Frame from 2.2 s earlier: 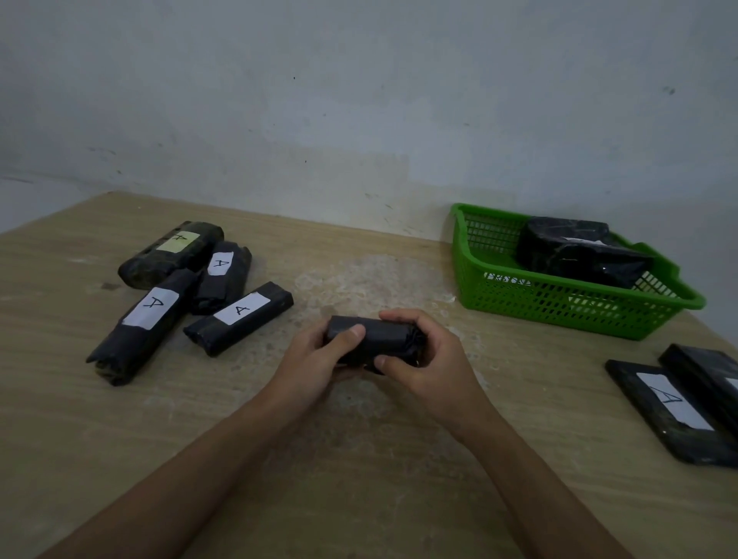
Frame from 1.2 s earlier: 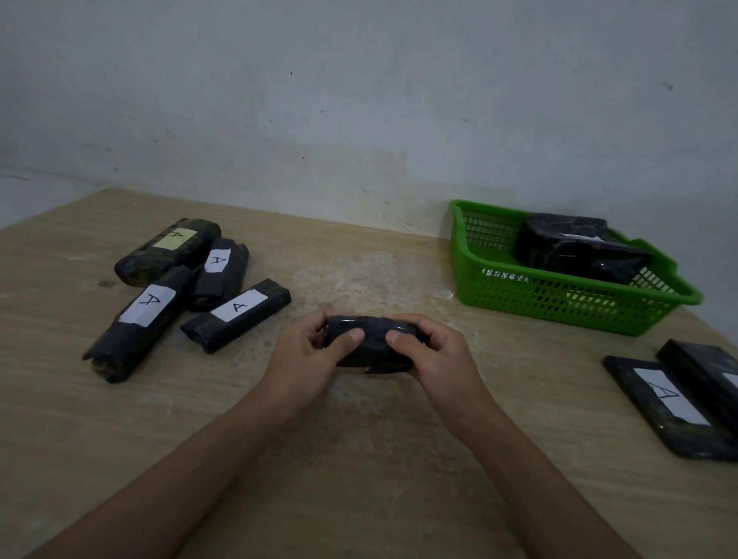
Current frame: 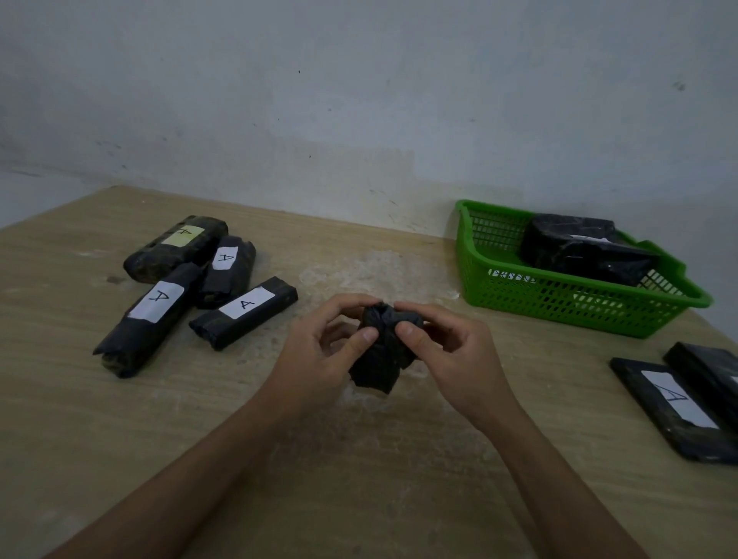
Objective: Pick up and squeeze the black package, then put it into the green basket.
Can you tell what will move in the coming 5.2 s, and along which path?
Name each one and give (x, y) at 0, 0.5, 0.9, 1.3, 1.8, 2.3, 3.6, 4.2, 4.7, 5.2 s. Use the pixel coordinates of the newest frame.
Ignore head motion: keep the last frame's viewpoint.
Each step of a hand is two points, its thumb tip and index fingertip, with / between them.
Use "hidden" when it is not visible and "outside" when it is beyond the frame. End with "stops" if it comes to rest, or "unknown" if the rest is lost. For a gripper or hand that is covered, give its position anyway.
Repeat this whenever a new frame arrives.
short black package with white A label: (381, 347) (375, 359) (384, 326) (379, 345) (387, 347) (372, 337) (382, 325) (460, 290) (523, 250) (504, 290)
left hand: (375, 332)/(383, 301) (369, 328)/(376, 319) (349, 292)/(371, 310) (364, 329)/(376, 308) (376, 343)/(390, 295) (390, 337)/(372, 324) (361, 329)/(366, 281) (462, 264)/(469, 239) (534, 224)/(541, 222) (520, 280)/(518, 277)
right hand: (399, 327)/(393, 306) (384, 337)/(381, 315) (387, 340)/(387, 326) (382, 356)/(382, 339) (399, 337)/(398, 306) (384, 330)/(394, 300) (410, 328)/(412, 300) (490, 258)/(495, 257) (632, 220)/(633, 211) (603, 242)/(602, 236)

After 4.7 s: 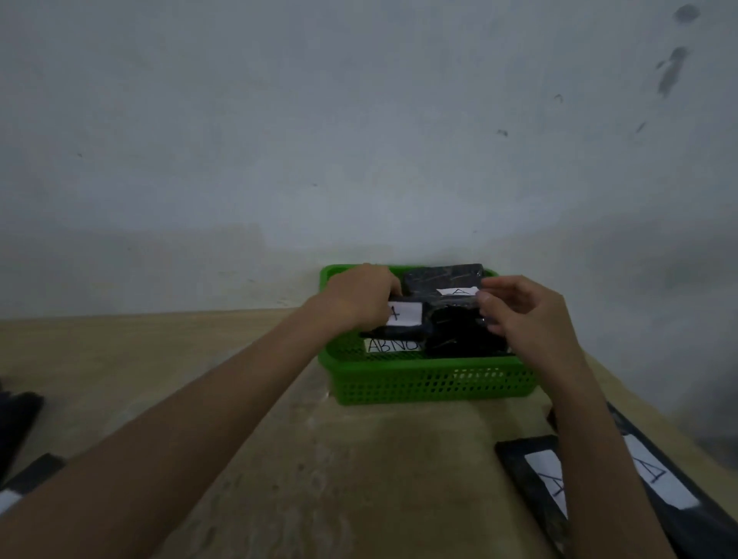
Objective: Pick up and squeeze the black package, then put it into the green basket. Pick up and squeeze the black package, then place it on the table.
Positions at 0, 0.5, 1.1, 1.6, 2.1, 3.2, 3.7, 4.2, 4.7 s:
short black package with white A label: (394, 318) (391, 359) (406, 351) stops
slim black package with white A label: (25, 484) (25, 484) (25, 484) (42, 494) (74, 485) (176, 479) (184, 493) (177, 487) (185, 483)
left hand: (387, 303)/(397, 296) (395, 357)/(395, 350) (233, 389)/(241, 371) (26, 509)/outside (36, 525)/(33, 455) (117, 497)/(99, 444) (115, 497)/(116, 491) (105, 494)/(100, 491) (121, 499)/(109, 481)
right hand: (477, 291)/(476, 281) (462, 309)/(458, 304) (283, 367)/(274, 355) (150, 507)/(139, 497) (179, 493)/(148, 489) (162, 498)/(207, 431) (184, 475)/(205, 466) (180, 500)/(200, 467) (164, 490)/(196, 450)

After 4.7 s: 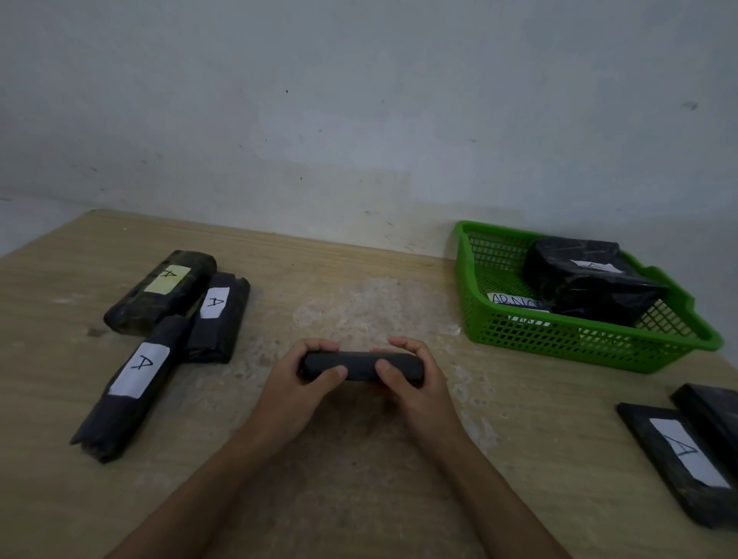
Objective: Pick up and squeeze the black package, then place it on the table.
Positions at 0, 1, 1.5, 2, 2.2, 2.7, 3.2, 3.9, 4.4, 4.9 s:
slim black package with white A label: (361, 368) (353, 366) (353, 372) (352, 376) (348, 369) (358, 374) (353, 371) (358, 393) (354, 409) (359, 363)
left hand: (341, 362)/(339, 346) (319, 346)/(333, 336) (326, 350)/(327, 331) (331, 359)/(327, 344) (329, 351)/(324, 330) (348, 363)/(344, 357) (331, 347)/(335, 359) (361, 374)/(365, 331) (362, 377)/(369, 339) (332, 334)/(345, 322)
right hand: (374, 363)/(386, 343) (390, 352)/(378, 338) (370, 370)/(379, 340) (375, 371)/(381, 347) (373, 375)/(386, 350) (371, 365)/(379, 356) (386, 356)/(377, 345) (377, 363)/(377, 341) (379, 361)/(370, 345) (369, 385)/(372, 351)

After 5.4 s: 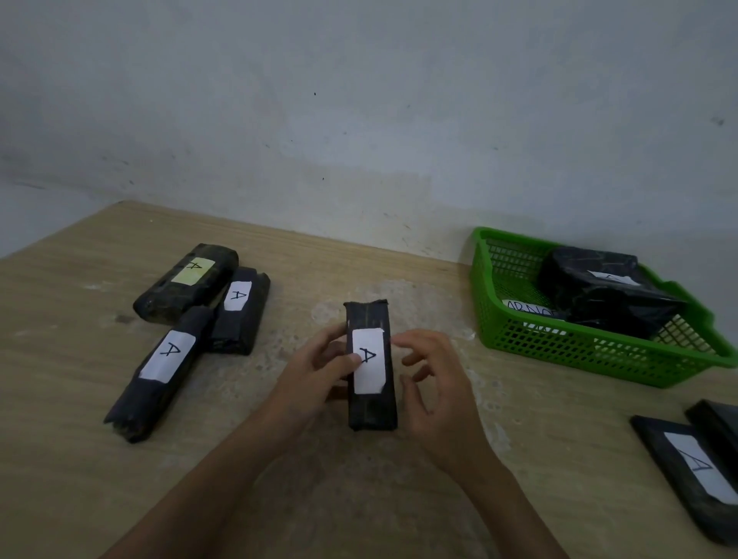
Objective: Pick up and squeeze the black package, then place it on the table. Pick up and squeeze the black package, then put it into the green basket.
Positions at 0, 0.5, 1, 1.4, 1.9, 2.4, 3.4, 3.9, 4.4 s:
slim black package with white A label: (370, 364) (386, 373) (390, 385) (389, 376) (569, 401) (632, 442) stops
thick black package with white A label: (240, 309) (240, 309) (240, 309) (240, 309) (240, 309) (240, 309) (242, 298) (270, 302) (370, 281)
left hand: (357, 355)/(360, 321) (380, 364)/(388, 319) (389, 372)/(394, 335) (376, 357)/(370, 325) (426, 407)/(433, 375) (454, 404)/(444, 386) (283, 300)/(238, 271) (292, 290)/(250, 256) (363, 250)/(335, 255)
right hand: (403, 375)/(389, 340) (397, 365)/(397, 334) (410, 355)/(398, 337) (375, 375)/(396, 321) (550, 415)/(565, 382) (619, 447)/(626, 430) (366, 355)/(360, 351) (366, 346)/(360, 340) (383, 305)/(397, 267)

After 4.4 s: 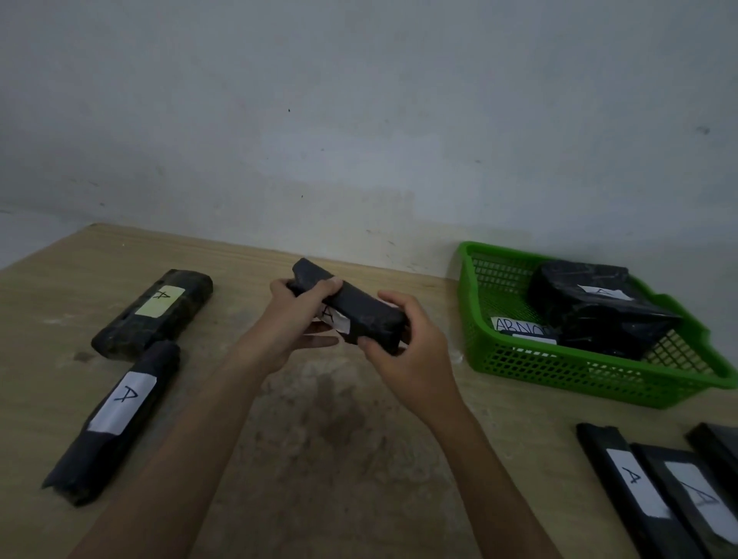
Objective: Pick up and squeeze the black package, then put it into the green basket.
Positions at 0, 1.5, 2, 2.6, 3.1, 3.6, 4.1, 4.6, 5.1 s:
thick black package with white A label: (346, 309) (402, 299) (412, 307) (407, 308) (408, 306) (409, 307) (415, 306) (414, 309) (411, 295)
left hand: (338, 276)/(310, 281) (368, 291)/(357, 259) (378, 286)/(366, 283) (383, 288)/(375, 265) (385, 298)/(370, 252) (381, 290)/(371, 259) (380, 280)/(379, 270) (380, 287)/(378, 280) (368, 292)/(380, 292)
right hand: (360, 337)/(374, 295) (428, 315)/(449, 276) (438, 293)/(447, 285) (425, 301)/(441, 294) (425, 315)/(443, 292) (427, 307)/(446, 299) (439, 290)/(452, 284) (449, 286)/(449, 294) (450, 296)/(457, 271)

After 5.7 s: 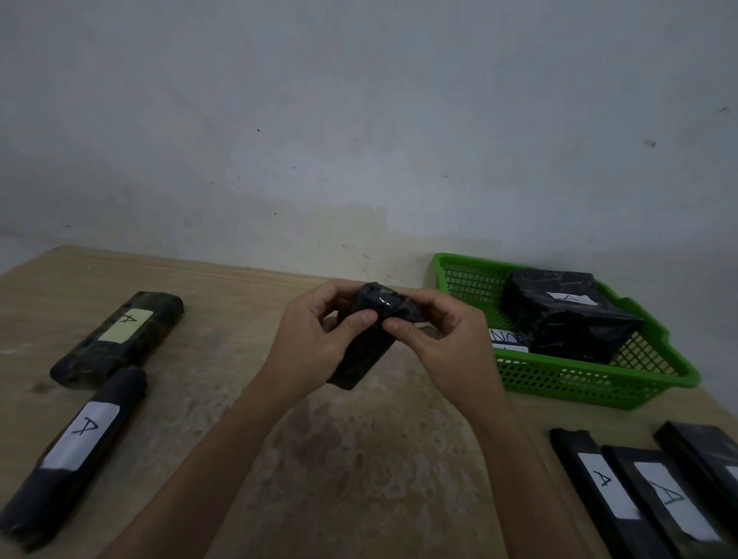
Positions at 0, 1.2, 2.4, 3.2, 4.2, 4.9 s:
thick black package with white A label: (371, 332) (380, 338) (376, 348) (379, 359) (394, 373) (419, 341)
left hand: (373, 312)/(376, 291) (389, 317)/(388, 299) (380, 344)/(389, 305) (395, 332)/(371, 321) (393, 320)/(395, 289) (422, 325)/(403, 293)
right hand: (385, 323)/(390, 298) (372, 310)/(394, 285) (394, 313)/(397, 289) (368, 317)/(386, 293) (399, 302)/(409, 293) (441, 307)/(442, 290)

